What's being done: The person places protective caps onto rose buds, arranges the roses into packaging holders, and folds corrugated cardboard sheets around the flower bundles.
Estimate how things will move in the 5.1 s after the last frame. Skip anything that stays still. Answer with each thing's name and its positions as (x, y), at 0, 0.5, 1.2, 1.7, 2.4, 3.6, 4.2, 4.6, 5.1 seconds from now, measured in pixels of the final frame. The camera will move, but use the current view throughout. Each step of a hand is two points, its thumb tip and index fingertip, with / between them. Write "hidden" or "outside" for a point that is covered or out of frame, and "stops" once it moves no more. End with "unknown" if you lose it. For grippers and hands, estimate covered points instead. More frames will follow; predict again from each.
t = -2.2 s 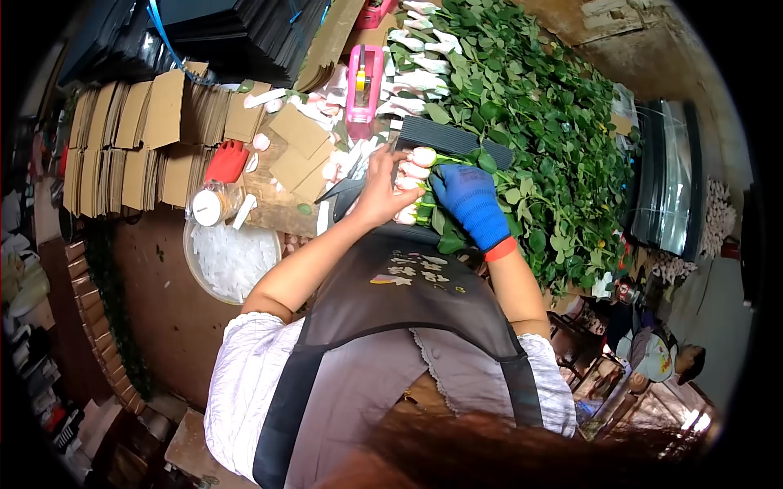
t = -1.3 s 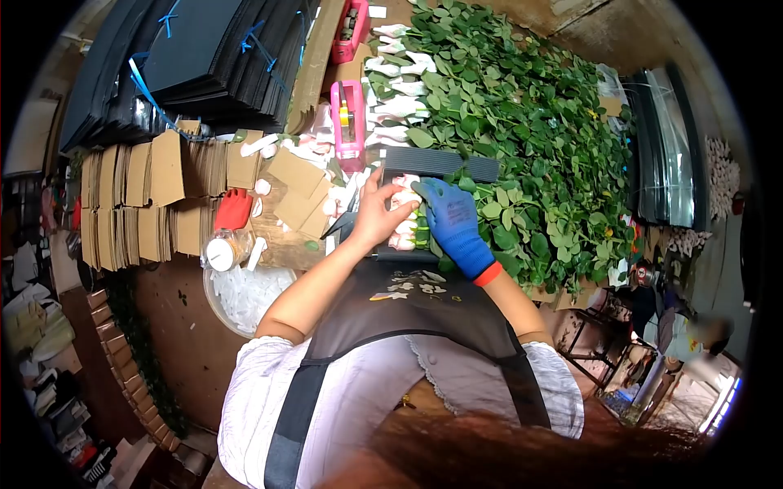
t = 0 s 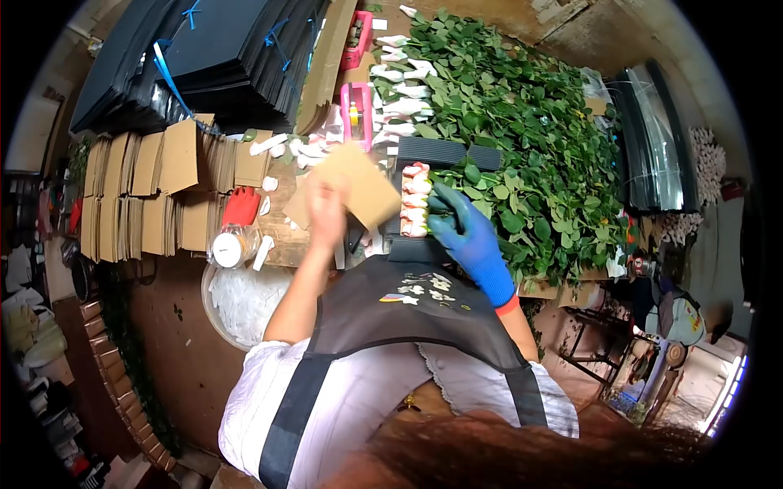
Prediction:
black corrugated wrap with rose bundle: (434, 152) (434, 152) (477, 206) (447, 203) (439, 197) (429, 200) (427, 199) (423, 200) (421, 200)
small brown cardboard divider: (360, 186) (426, 199) (434, 195) (440, 172) hidden hidden hidden hidden hidden
black stapler: (354, 237) hidden hidden hidden hidden (368, 198) (380, 202) (356, 227) (371, 209)
left hand: (340, 179)/(335, 165) (435, 219)/(439, 182) (426, 217)/(435, 175) (430, 196)/(436, 187) (424, 223)/(435, 214) (361, 230)/(358, 207) (371, 230)/(367, 211) (335, 241)/(339, 218) (360, 230)/(358, 222)
right hand: (433, 223)/(436, 196) (434, 205)/(438, 212) (477, 249)/(486, 221) (449, 185)/(453, 178) (442, 197)/(435, 188) (440, 215)/(430, 191) stops

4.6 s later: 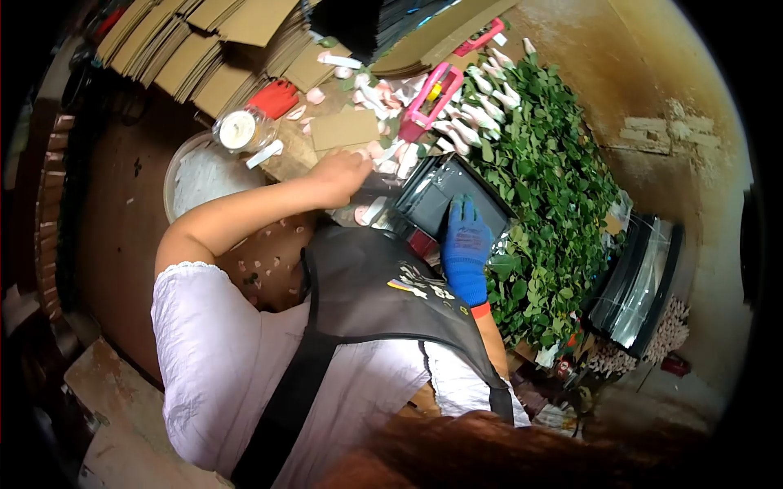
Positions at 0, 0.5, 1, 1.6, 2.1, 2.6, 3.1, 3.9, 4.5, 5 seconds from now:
black corrugated wrap with rose bundle: (450, 203) (448, 202) (452, 203) (449, 198) (448, 199) (447, 203) (451, 200) (487, 221) (478, 224) (468, 216)
black stapler: (377, 186) (407, 179) (369, 189) (409, 168) (390, 176) (403, 184) (403, 153) (392, 162) (512, 247) (473, 257)
left hand: (348, 186)/(366, 168) (380, 191)/(383, 183) (349, 194)/(352, 177) (404, 199)/(402, 189) (376, 193)/(379, 172) (377, 193)/(383, 186) (395, 142)/(402, 135) (408, 195)/(401, 154) (463, 241)/(508, 218) (460, 241)/(489, 224)
right hand: (456, 225)/(460, 197) (457, 223)/(461, 197) (458, 225)/(462, 198) (455, 227)/(461, 195) (458, 226)/(462, 195) (458, 226)/(461, 195) (458, 227)/(462, 197) (421, 247)/(474, 201) (496, 250)/(510, 244) (468, 285)/(497, 271)

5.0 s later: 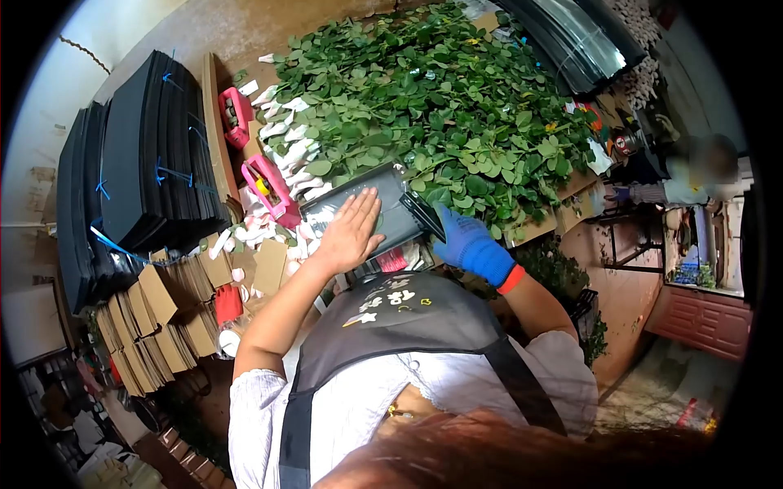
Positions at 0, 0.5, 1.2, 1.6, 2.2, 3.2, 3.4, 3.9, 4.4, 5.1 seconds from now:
black stapler: (423, 214) (420, 193) (312, 267) stops
left hand: (380, 236)/(377, 199) (379, 246)/(358, 207) (298, 239)/(286, 232) (265, 200)/(269, 210) (331, 218)/(325, 230) (285, 267)/(296, 268) (282, 235)/(297, 239) (288, 203)/(293, 198) (403, 162)/(405, 137) (292, 272)/(289, 267)
right hand: (436, 240)/(442, 202) (421, 231)/(429, 193) (399, 229)/(389, 202) (390, 246)/(373, 226) (387, 250)/(373, 227) (284, 262)/(284, 258) (307, 276)/(305, 270) (336, 273)/(325, 272) (440, 239)/(429, 246) (346, 271)/(331, 257)

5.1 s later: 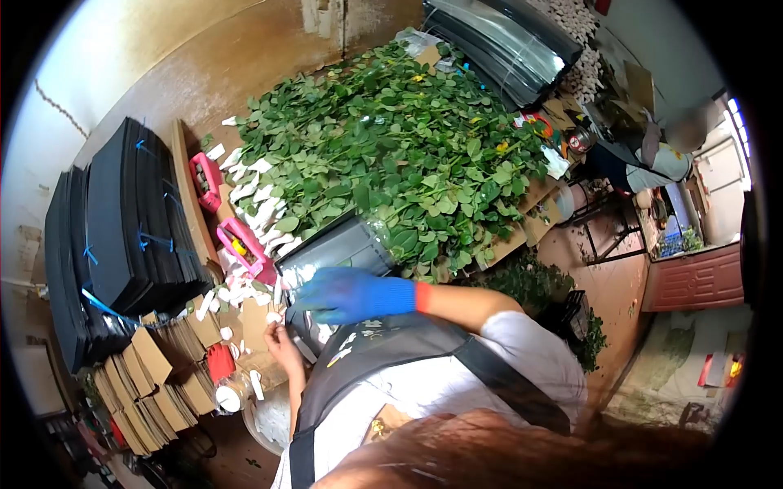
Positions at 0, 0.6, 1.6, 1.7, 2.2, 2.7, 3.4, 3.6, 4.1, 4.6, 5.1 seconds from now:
black corrugated wrap with rose bundle: (336, 257) (360, 250) (584, 392) (571, 394) (550, 390) (546, 368) (565, 401) (556, 395) (542, 389) stops
large brown corrugated sheet: hidden hidden hidden hidden (485, 246) (485, 246) (485, 246) (485, 246) (485, 246) (485, 246) (512, 253)
left hand: (277, 326)/(273, 321) (276, 289)/(298, 276) (598, 442)/(618, 410) (602, 402)/(615, 389) (577, 362)/(581, 375) (606, 339)/(603, 361) (418, 362)/(408, 360) (402, 376)/(392, 375) (392, 393)/(383, 392) (394, 375)/(390, 374) (421, 323)/(419, 317)
right hand: (323, 317)/(307, 306) (317, 338)/(324, 318) (572, 422)/(570, 396) (583, 430)/(585, 405) (570, 425)/(574, 405) (577, 401)/(578, 387) (588, 422)/(580, 423) (577, 414)/(569, 416) (549, 397)/(546, 399) (510, 276)/(507, 284) (526, 276)/(526, 276)

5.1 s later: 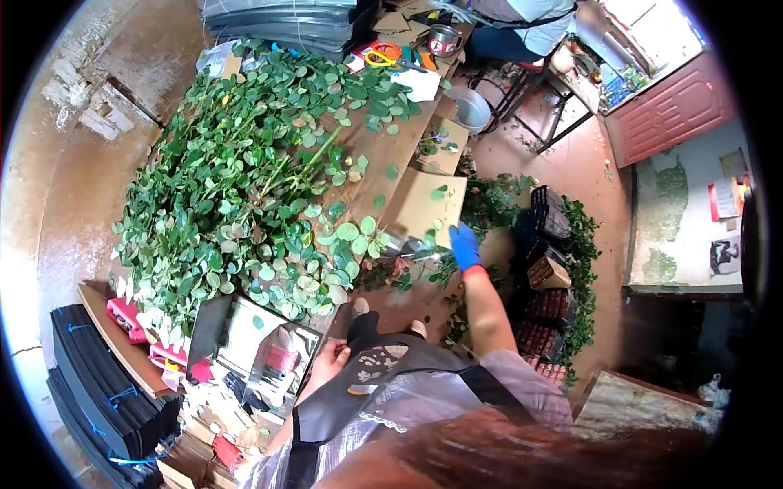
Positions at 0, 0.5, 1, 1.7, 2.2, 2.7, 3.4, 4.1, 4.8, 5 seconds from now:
large brown corrugated sheet: (428, 205) (454, 288) (354, 310) (222, 363) (231, 353) (227, 365) (216, 335) (226, 338) (226, 336) (228, 343)
small brown cardboard divider: (227, 412) (227, 412) (227, 412) (227, 412) (227, 412) (227, 412) (231, 419) (224, 384) (240, 354) (245, 353)
left hand: (347, 349)/(345, 341) (431, 299)/(434, 282) (338, 360)/(333, 354) (226, 397)/(255, 408) (259, 355)/(228, 337) unknown
right hand: (450, 228)/(453, 226) (497, 289)/(487, 270) (410, 315)/(358, 336) (189, 353)/(184, 346) (181, 363)/(171, 362) (203, 353)/(183, 346) (222, 409)/(211, 416) (227, 390)/(229, 380) (240, 358)/(258, 352) (245, 354)/(264, 349)

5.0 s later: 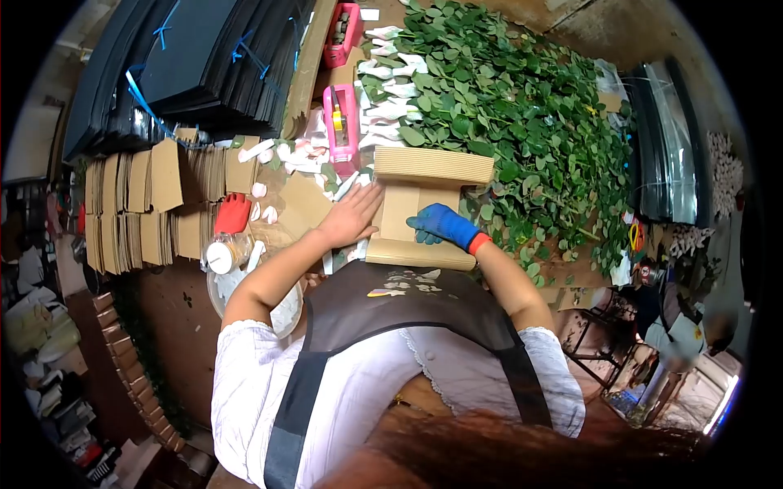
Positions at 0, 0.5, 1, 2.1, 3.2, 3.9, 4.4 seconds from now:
leafy rose with white cap: hidden hidden hidden hidden (442, 221) (464, 244) (464, 244)
leafy rose with white cap: hidden hidden hidden hidden hidden (513, 116) (463, 227)
left hand: (376, 225)/(382, 196) (397, 235)/(400, 216) (392, 242)/(408, 222) (393, 240)/(408, 218) (398, 241)/(406, 205) (401, 242)/(403, 230) (400, 240)/(407, 213)
right hand: (409, 219)/(419, 236) (427, 250)/(423, 234) (467, 243)/(459, 229) (551, 215)/(537, 202) (533, 232)/(518, 218) (560, 174)/(564, 163) (505, 231)/(500, 222)

